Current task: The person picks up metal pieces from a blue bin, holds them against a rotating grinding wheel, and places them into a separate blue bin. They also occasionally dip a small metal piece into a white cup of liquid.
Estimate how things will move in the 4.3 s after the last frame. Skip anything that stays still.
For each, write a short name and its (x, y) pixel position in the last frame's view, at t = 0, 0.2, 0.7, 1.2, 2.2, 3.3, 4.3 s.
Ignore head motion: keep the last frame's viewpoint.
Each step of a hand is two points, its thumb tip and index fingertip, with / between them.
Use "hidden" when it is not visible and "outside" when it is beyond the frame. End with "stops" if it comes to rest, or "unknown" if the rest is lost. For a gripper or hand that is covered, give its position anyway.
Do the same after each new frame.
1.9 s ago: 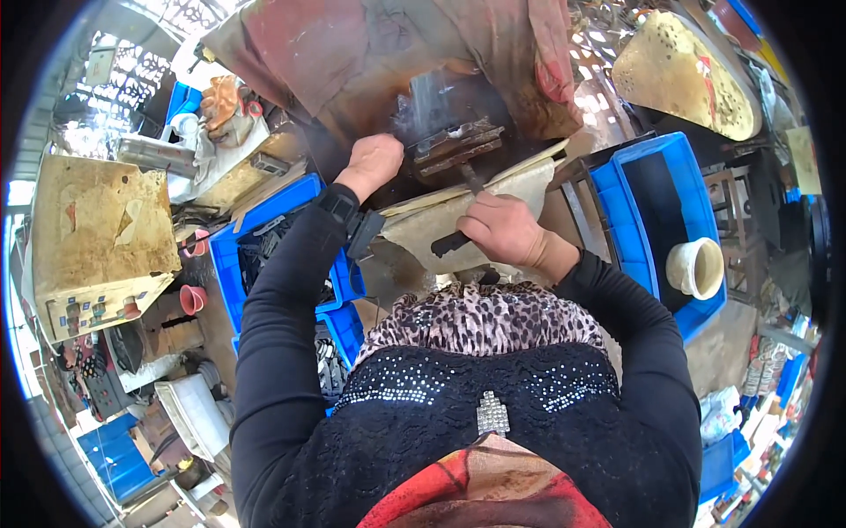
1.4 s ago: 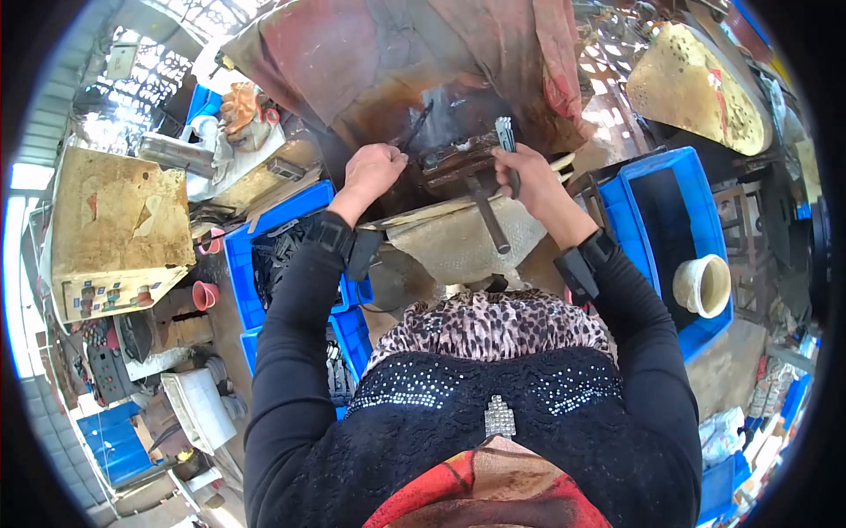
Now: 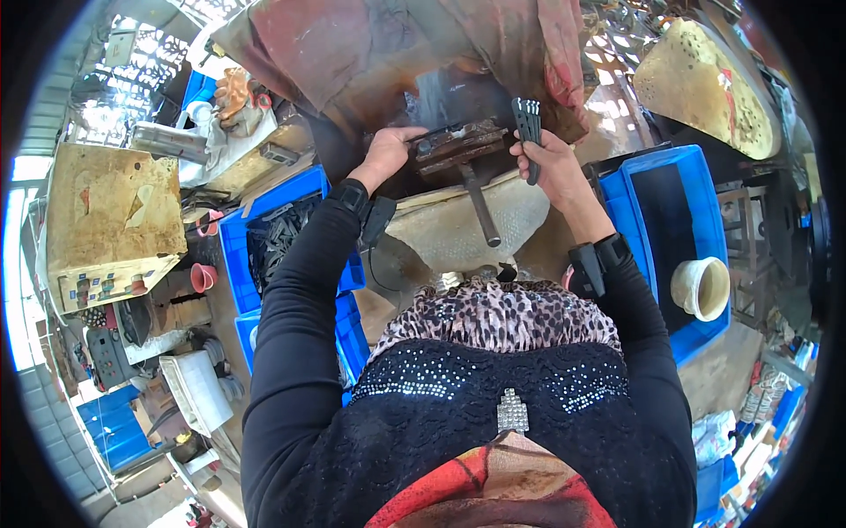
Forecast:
bundle of dark metal strips: (529, 136) (529, 139) (522, 135) (526, 141) (544, 129) (509, 103) (529, 102)
hinged metal clamp with lever handle: (465, 166) (465, 166) (465, 166) (465, 166) (444, 118) (398, 111) (363, 116)
left hand: (410, 146)/(425, 133) (405, 147)/(427, 132) (407, 148)/(427, 134) (407, 150)/(426, 141) (453, 141)/(456, 121) (399, 55)/(398, 42) (295, 268)/(295, 269)
right hand: (525, 144)/(515, 135) (526, 147)/(516, 138) (518, 145)/(508, 139) (524, 151)/(515, 145) (534, 135)/(529, 130) (516, 120)/(518, 116) (537, 120)/(534, 114)

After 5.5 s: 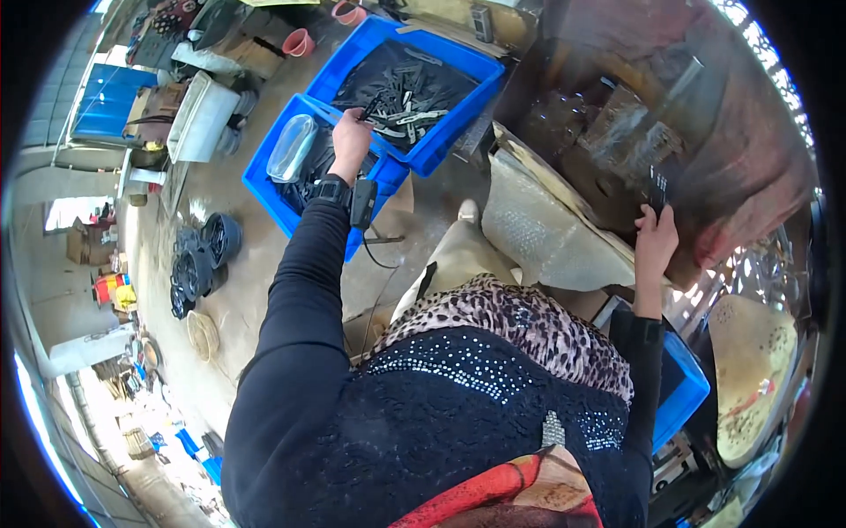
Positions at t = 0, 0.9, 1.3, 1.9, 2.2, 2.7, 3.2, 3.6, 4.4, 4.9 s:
bundle of dark metal strips: (657, 195) (686, 225) (691, 234) (694, 226) (696, 227) (695, 232) (699, 231) (696, 228) (684, 230) (688, 220)
left hand: (366, 121)/(360, 111) (434, 139)/(427, 140) (366, 171)/(364, 157) (327, 196)/(328, 187) (343, 201)/(339, 200) (352, 164)/(339, 152) (329, 184)/(332, 183) (351, 173)/(353, 161) (326, 182)/(323, 183) (343, 172)/(339, 178)
right hand: (651, 210)/(649, 209) (679, 244)/(678, 237) (685, 251)/(684, 246) (688, 245)/(685, 241) (687, 243)/(685, 238) (690, 250)/(688, 246) (691, 248)/(690, 242) (688, 246)/(687, 240) (678, 236)/(676, 231) (685, 225)/(680, 220)

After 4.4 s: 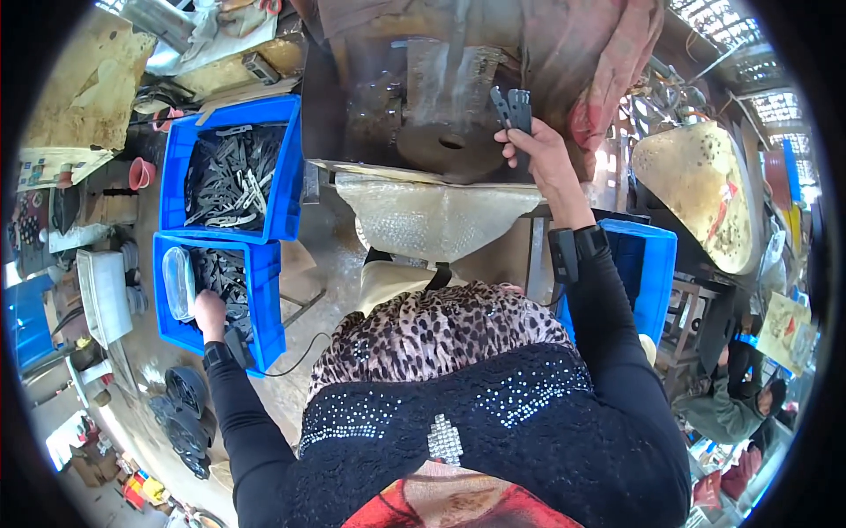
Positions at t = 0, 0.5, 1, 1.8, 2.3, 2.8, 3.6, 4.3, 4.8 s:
bundle of dark metal strips: (516, 121) (512, 110) (519, 108) (515, 113) (518, 111) (516, 111) (516, 111) outside outside
hinged metal clamp with lever handle: (452, 73) (452, 73) (452, 73) (452, 73) (452, 73) (452, 73) (452, 73) (409, 60) (408, 47)
flat dark metal strip: hidden hidden (336, 89) (384, 79) (392, 80) (387, 81) (384, 79) (352, 93) (359, 100)
left hand: (215, 296)/(214, 298) (216, 281)/(218, 288) (326, 122)/(328, 107) (372, 105)/(370, 94) (379, 99)/(372, 98) (377, 98)/(370, 102) (371, 98)/(372, 87) (344, 121)/(355, 116) (353, 130)/(362, 122)
right hand: (513, 131)/(509, 128) (511, 117)/(504, 116) (516, 116)/(509, 114) (513, 121)/(507, 122) (517, 120)/(509, 122) (515, 121)/(507, 121) (515, 118)/(510, 118) outside outside

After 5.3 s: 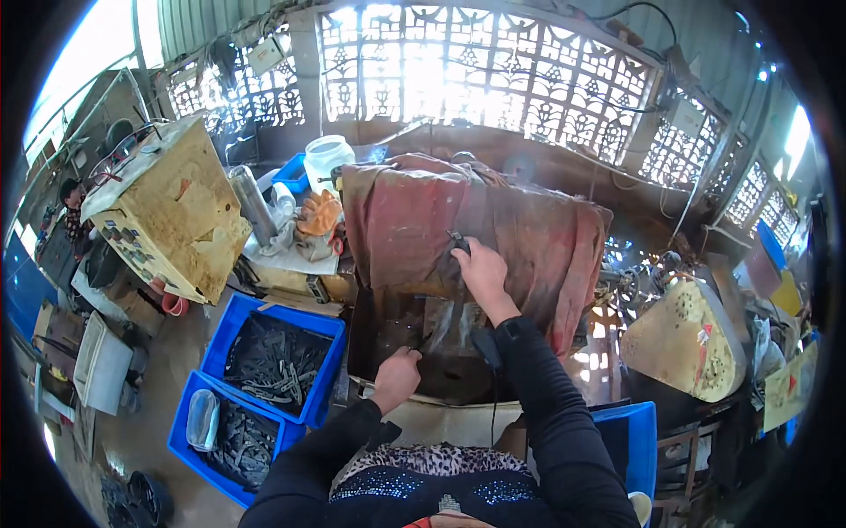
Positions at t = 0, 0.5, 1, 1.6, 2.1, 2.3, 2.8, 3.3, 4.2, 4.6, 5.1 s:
bundle of dark metal strips: (460, 244) (468, 248) (454, 417) (449, 440) (465, 354) (462, 353) (473, 346) (485, 337) (469, 361) (476, 365) (461, 367)
hinged metal clamp with lever handle: (456, 309) (457, 316) (449, 373) (453, 387) stops
flat dark metal strip: (417, 337) (419, 332) hidden hidden hidden hidden hidden (439, 313) (453, 328) (456, 333) (443, 328)
left hand: (413, 364)/(419, 359) (412, 359)/(421, 348) (410, 344)/(418, 336) (413, 349)/(415, 350) (414, 350)/(418, 353) (416, 350)/(420, 352) (418, 352)/(423, 350) (419, 337)/(419, 338) (444, 339)/(445, 342) (444, 335)/(446, 338) (441, 349)/(448, 340)
right hand: (456, 252)/(467, 242) (462, 258)/(476, 250) (448, 416)/(455, 405) (443, 450)/(447, 441) (466, 362)/(474, 356) (463, 360)/(468, 353) (465, 359)/(466, 358) (472, 338)/(462, 346) (464, 358)/(456, 353) (470, 358)/(461, 355) (458, 367)/(453, 363)

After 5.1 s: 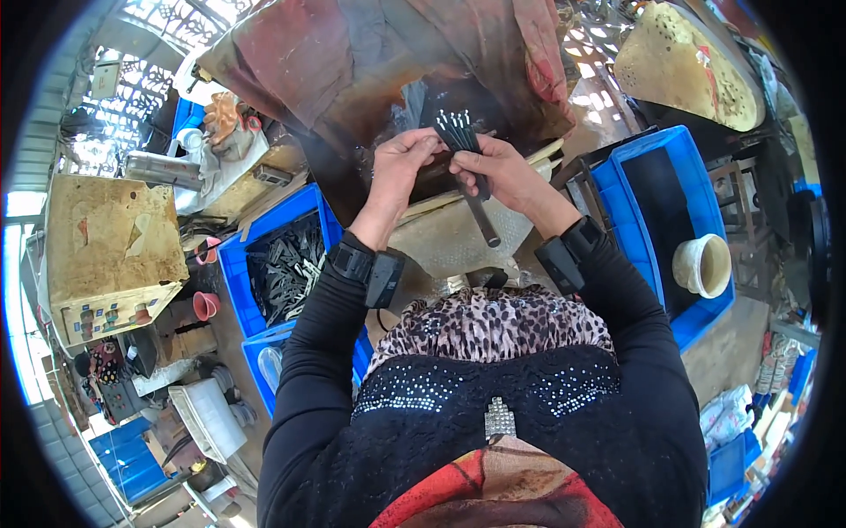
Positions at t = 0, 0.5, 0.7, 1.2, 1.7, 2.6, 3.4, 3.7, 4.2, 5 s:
bundle of dark metal strips: (465, 149) (505, 148) (521, 154) (525, 159) (557, 157) (631, 233) (557, 136) (585, 166) (633, 222) (671, 282)
hinged metal clamp with lever handle: (464, 189) (464, 189) (464, 189) (464, 189) (472, 161) (431, 100) (412, 125) stops
flat dark metal strip: (420, 119) (410, 123) (428, 139) (428, 140) hidden hidden hidden hidden hidden hidden
left hand: (429, 141)/(432, 127) (390, 143)/(398, 125) (398, 151)/(412, 136) (395, 157)/(414, 144) (453, 205)/(480, 195) (370, 36)/(365, 25) (559, 133)/(571, 144) (557, 152)/(562, 157) (466, 132)/(476, 119) (446, 120)/(449, 107)
right hand: (462, 151)/(452, 150) (495, 154)/(488, 149) (513, 157)/(505, 152) (518, 163)/(513, 160) (551, 176)/(549, 174) (622, 234)/(620, 220) (547, 159)/(542, 162) (596, 189)/(590, 193) (637, 265)/(634, 269) (684, 283)/(682, 286)

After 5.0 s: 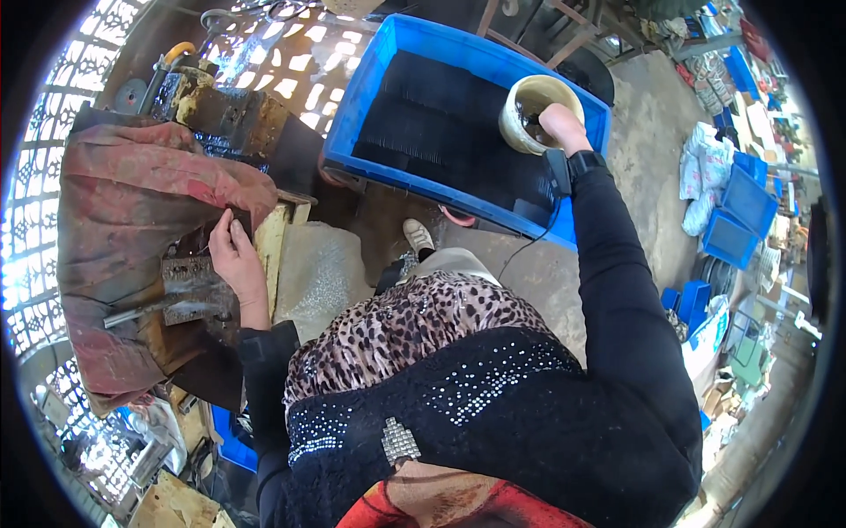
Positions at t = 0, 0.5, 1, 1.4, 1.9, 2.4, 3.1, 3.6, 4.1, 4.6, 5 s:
bundle of dark metal strips: (537, 128) (487, 98) (489, 102) (480, 111) hidden hidden hidden hidden hidden hidden hidden
hinged metal clamp with lever handle: (185, 297) (185, 297) (185, 297) (185, 297) (185, 297) (185, 297) (185, 297) (185, 297) (185, 297) (182, 387) (183, 389)
left hand: (236, 225)/(229, 213) (243, 227)/(236, 216) (247, 250)/(240, 238) (247, 257)/(240, 245) (245, 261)/(241, 250) (247, 258)/(243, 247) (256, 267)/(252, 262) (242, 333)/(237, 326) (278, 486)/(272, 486) (333, 503)/(331, 502) (352, 468)/(358, 467)
right hand: (548, 118)/(549, 120) (494, 104)/(493, 116) (482, 114)/(489, 121) (472, 112)/(487, 116) (480, 101)/(503, 113) (471, 136)/(491, 111) (467, 128)/(475, 96) (474, 117)/(473, 75) (143, 217)/(141, 183) (81, 305)/(75, 272) (75, 294)/(73, 273)

